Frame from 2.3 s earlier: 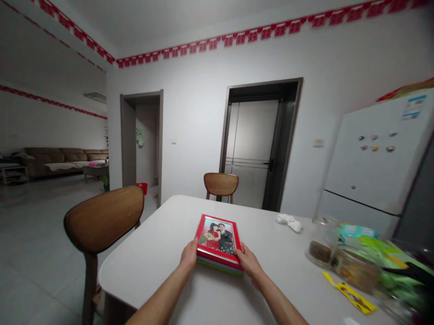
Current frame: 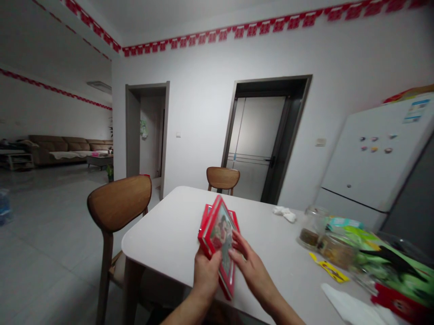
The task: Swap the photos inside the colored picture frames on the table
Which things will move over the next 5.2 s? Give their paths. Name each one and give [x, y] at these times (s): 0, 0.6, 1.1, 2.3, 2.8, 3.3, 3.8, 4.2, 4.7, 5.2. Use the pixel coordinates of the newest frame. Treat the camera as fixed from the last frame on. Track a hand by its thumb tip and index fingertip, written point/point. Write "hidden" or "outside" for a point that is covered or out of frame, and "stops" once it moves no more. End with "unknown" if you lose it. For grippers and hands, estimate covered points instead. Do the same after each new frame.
red picture frame (red-dress couple portrait): [220, 242] [221, 289] [228, 292] [225, 284] [226, 286] [225, 286] [227, 278] [230, 280] [230, 280] [226, 280]
brown cardboard frame backing: hidden [222, 287] [228, 291] [224, 282] [228, 284] [225, 285] [226, 275] [226, 270] [203, 262] [169, 255]
photo of couple in red dress and dark suit: [223, 240] hidden hidden hidden hidden hidden hidden hidden [230, 279] [230, 279]
left hand: [222, 249]/[220, 238] outside/[242, 317] outside/[248, 324] outside/[213, 305] outside/[214, 309] outside/[213, 290] [216, 319]/[213, 287] [212, 302]/[212, 274] [184, 255]/[186, 245] [157, 247]/[158, 242]
right hand: [233, 250]/[231, 233] [248, 286]/[237, 276] [252, 292]/[249, 276] [225, 309]/[218, 308] [208, 265]/[207, 268] [224, 256]/[221, 252] [228, 275]/[229, 265] [234, 277]/[229, 263] [237, 277]/[236, 267] [244, 283]/[239, 281]

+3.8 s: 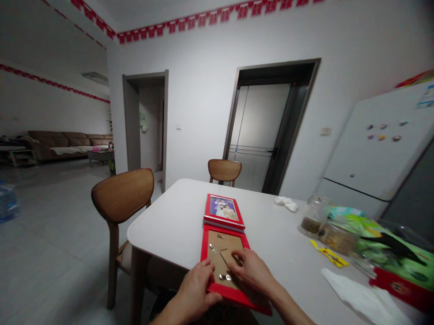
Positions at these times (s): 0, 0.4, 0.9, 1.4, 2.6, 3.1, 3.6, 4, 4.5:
red picture frame (red-dress couple portrait): [229, 263] [232, 265] [232, 265] [228, 265] [239, 266] [241, 272] stops
brown cardboard frame backing: [229, 261] [228, 256] [206, 249] [172, 243] stops
photo of couple in red dress and dark suit: hidden hidden [232, 264] [232, 264] [210, 246] [202, 258] [202, 258] [207, 238] [254, 274]
left hand: [219, 300]/[216, 272] [215, 285]/[215, 260] [187, 243]/[189, 234] [161, 236]/[161, 231] [198, 245]/[200, 232] [180, 266]/[182, 253] [196, 280]/[209, 265] [197, 244]/[200, 236] [222, 289]/[216, 260]
right hand: [230, 260]/[231, 251] [236, 262]/[231, 250] [239, 262]/[238, 253] [245, 267]/[241, 266] [258, 258]/[263, 246] [265, 266]/[265, 260] [263, 267]/[263, 261] [238, 259]/[233, 258] [266, 263]/[256, 250]

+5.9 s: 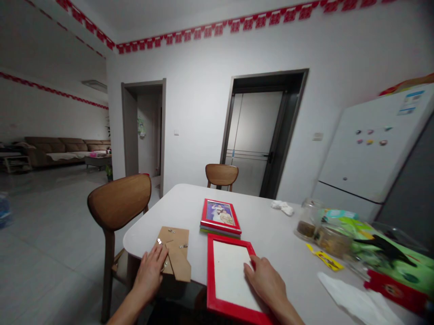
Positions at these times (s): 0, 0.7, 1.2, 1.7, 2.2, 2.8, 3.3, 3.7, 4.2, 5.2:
red picture frame (red-dress couple portrait): [235, 275] [230, 272] [226, 266] [224, 266] [226, 267] [227, 273] [226, 272] [227, 274] stops
brown cardboard frame backing: [172, 252] [227, 268] [228, 265] [226, 264] [226, 265] [227, 272] [225, 272] [227, 274] stops
left hand: [156, 277]/[170, 252] [212, 277]/[220, 263] [225, 306]/[221, 276] [220, 309]/[215, 273] [220, 312]/[215, 274] [221, 318]/[216, 275] [222, 320]/[215, 276] [222, 322]/[216, 277] unknown
right hand: [248, 263]/[249, 258] [245, 280]/[238, 265] [241, 291]/[235, 273] [227, 309]/[219, 288] [232, 289]/[225, 271] [238, 268]/[237, 275] [241, 272]/[237, 269] [245, 272]/[239, 272] [211, 264]/[206, 264] [225, 244]/[226, 246]

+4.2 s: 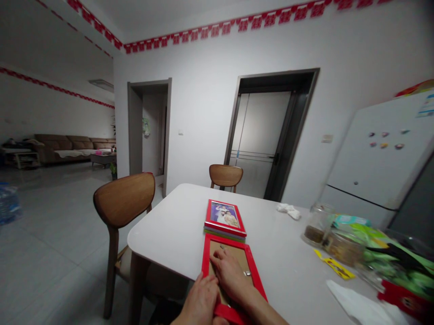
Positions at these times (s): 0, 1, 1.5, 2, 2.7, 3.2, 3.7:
red picture frame (red-dress couple portrait): [232, 277] [230, 277] [230, 270] [242, 253] [298, 280] [293, 277] [293, 277]
photo of couple in red dress and dark suit: hidden hidden hidden [245, 250] [298, 278] [293, 276] [293, 276]
red picture frame (purple wedding portrait): [225, 217] [225, 217] [225, 217] [225, 217] [225, 217] [227, 214] [222, 225]
right hand: [216, 265]/[210, 265] [230, 245]/[231, 248] [260, 252]/[255, 253] [253, 263]/[246, 254] [324, 283]/[319, 281] [240, 237]/[238, 226] [226, 247]/[221, 240]

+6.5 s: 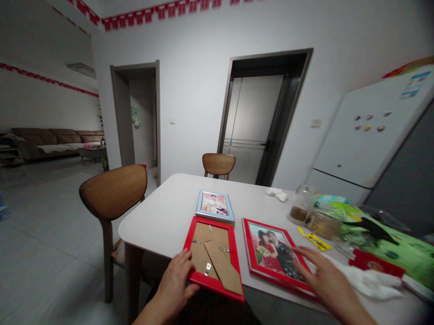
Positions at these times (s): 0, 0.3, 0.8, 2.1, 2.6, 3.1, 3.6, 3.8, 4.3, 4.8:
red picture frame (purple wedding portrait): [213, 253] [211, 252] [210, 253] [209, 250] [212, 254] [211, 250] [217, 252] [217, 252] [215, 254] [222, 256]
brown cardboard frame backing: [213, 252] [211, 250] [209, 251] [209, 250] [212, 253] [211, 248] [214, 246] [206, 245] [166, 238] [161, 239]
purple wedding photo with cream printed back: hidden hidden hidden hidden hidden hidden hidden [227, 236] [227, 236] [222, 255]
left hand: [192, 286]/[196, 272] [198, 288]/[200, 275] [197, 289]/[200, 271] [198, 288]/[198, 260] [199, 289]/[200, 264] [201, 287]/[201, 257] [203, 270]/[200, 248] [196, 250]/[195, 238] [155, 235]/[157, 230] [205, 292]/[210, 266]
right hand: [276, 263]/[273, 256] [212, 272]/[207, 272] [213, 273]/[205, 273] [209, 231]/[208, 227] [232, 251]/[224, 247] [221, 260]/[221, 252] [227, 257]/[223, 247] [220, 255]/[217, 244] [236, 258]/[235, 246] [247, 254]/[247, 244]

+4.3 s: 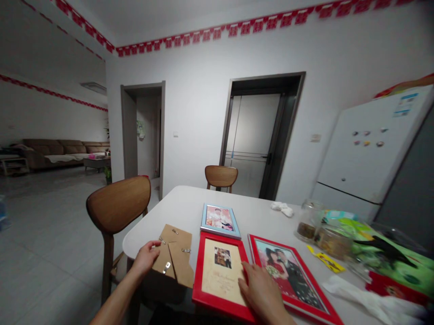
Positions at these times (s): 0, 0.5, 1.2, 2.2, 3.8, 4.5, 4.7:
purple wedding photo with cream printed back: [223, 270] [231, 274] [221, 257] [197, 264] [233, 276] [228, 274] [228, 274]
left hand: [161, 250]/[163, 244] [215, 316]/[219, 286] [229, 288]/[232, 260] [181, 291]/[181, 267] [208, 298]/[206, 269] [216, 310]/[219, 294] [210, 313]/[213, 284]
right hand: [245, 278]/[243, 265] [257, 274]/[256, 263] [239, 259]/[245, 243] [251, 277]/[250, 266] [246, 262]/[237, 258] [239, 262]/[242, 266] [240, 264]/[243, 266]

